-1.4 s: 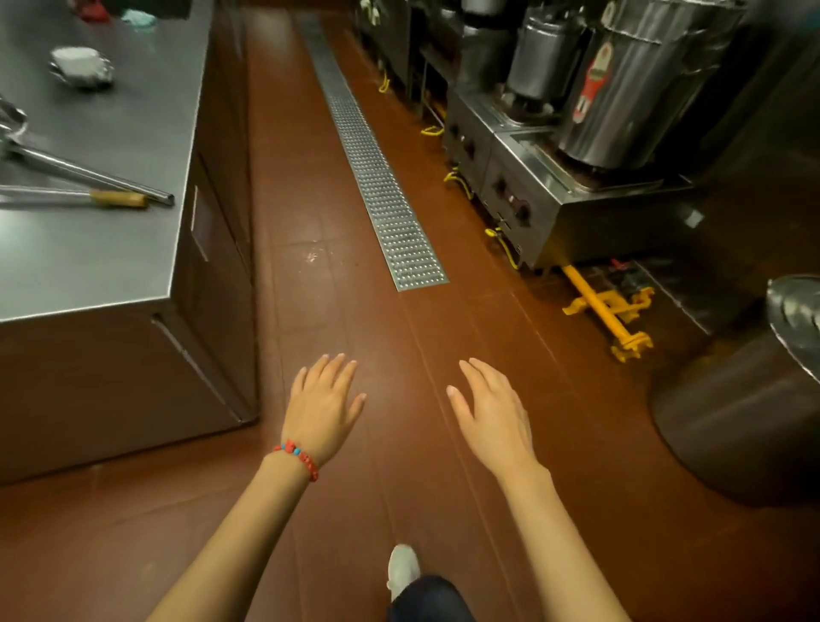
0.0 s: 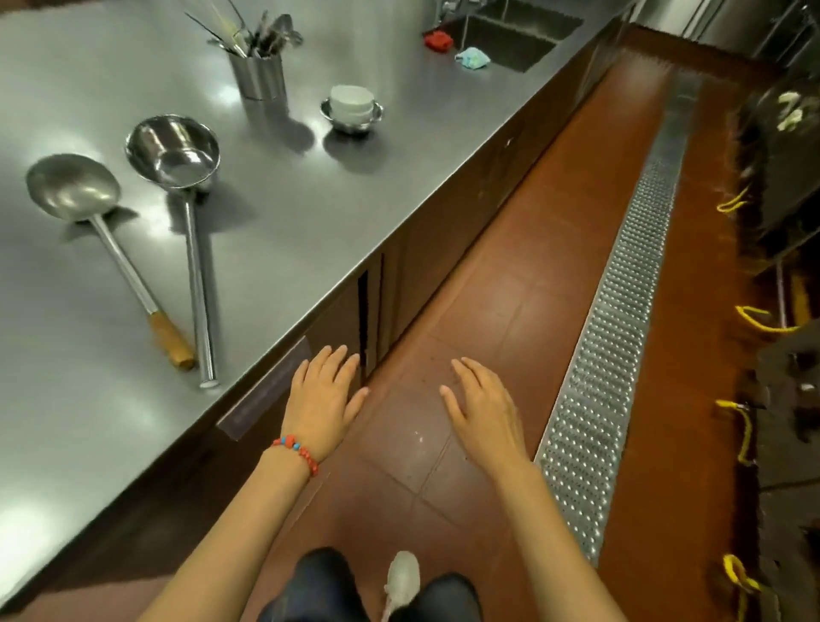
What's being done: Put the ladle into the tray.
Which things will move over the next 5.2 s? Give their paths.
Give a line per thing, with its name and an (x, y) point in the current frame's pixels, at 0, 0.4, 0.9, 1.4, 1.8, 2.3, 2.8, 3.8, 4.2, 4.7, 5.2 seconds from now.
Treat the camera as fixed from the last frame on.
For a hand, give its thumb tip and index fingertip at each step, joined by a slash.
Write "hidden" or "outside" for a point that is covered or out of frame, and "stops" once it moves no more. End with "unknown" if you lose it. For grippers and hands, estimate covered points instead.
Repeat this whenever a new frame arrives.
ladle with wooden handle: (118, 254) (118, 254) (118, 254) (120, 257) (110, 257) (106, 254) (102, 313) hidden hidden hidden hidden
deep all-steel ladle: (192, 237) (192, 237) (192, 237) (192, 243) (204, 237) (213, 229) (194, 245) outside hidden hidden hidden
left hand: (366, 383)/(355, 346) (239, 350)/(216, 325) (148, 321)/(131, 321) (175, 316)/(155, 331) (151, 308)/(161, 313) (133, 298)/(158, 308) (168, 355)/(198, 356) outside unknown
right hand: (444, 386)/(455, 357) (298, 329)/(302, 304) (208, 300)/(218, 294) (186, 309)/(206, 317) (206, 277)/(210, 295) (230, 256)/(227, 280) (239, 261)/(247, 285) outside outside unknown

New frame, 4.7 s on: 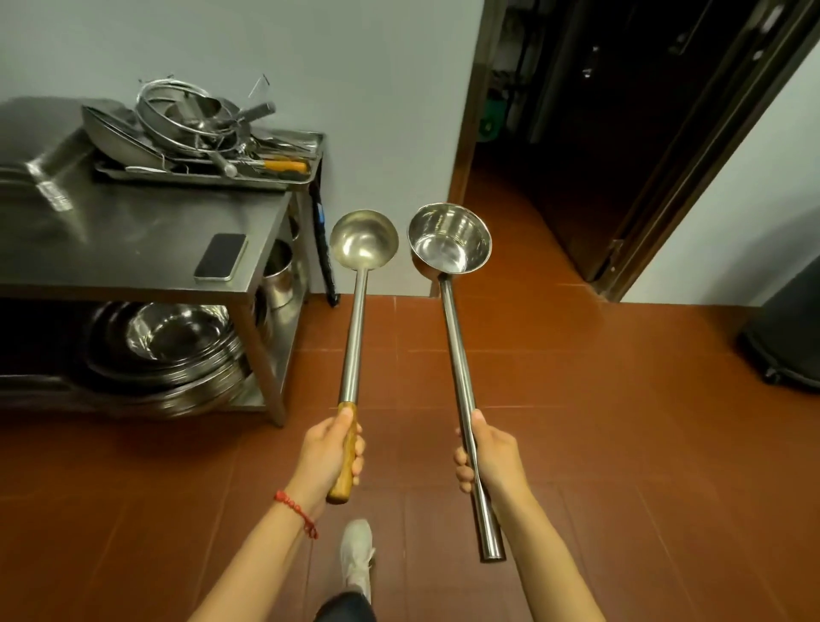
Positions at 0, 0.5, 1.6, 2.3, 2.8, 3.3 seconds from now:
ladle with wooden handle: (354, 337) (319, 197) (256, 97) (252, 100) (249, 111) (248, 111)
deep all-steel ladle: (457, 359) (395, 208) (334, 105) (320, 116) (315, 125) (315, 124)
left hand: (351, 407)/(360, 433) (323, 255)/(331, 270) (270, 136)/(282, 143) (266, 131)/(279, 137) (269, 142)/(281, 152) (265, 143)/(278, 154)
right hand: (471, 409)/(453, 437) (410, 251)/(400, 270) (350, 141)/(349, 154) (336, 155)/(339, 167) (332, 167)/(330, 181) (338, 168)/(336, 178)

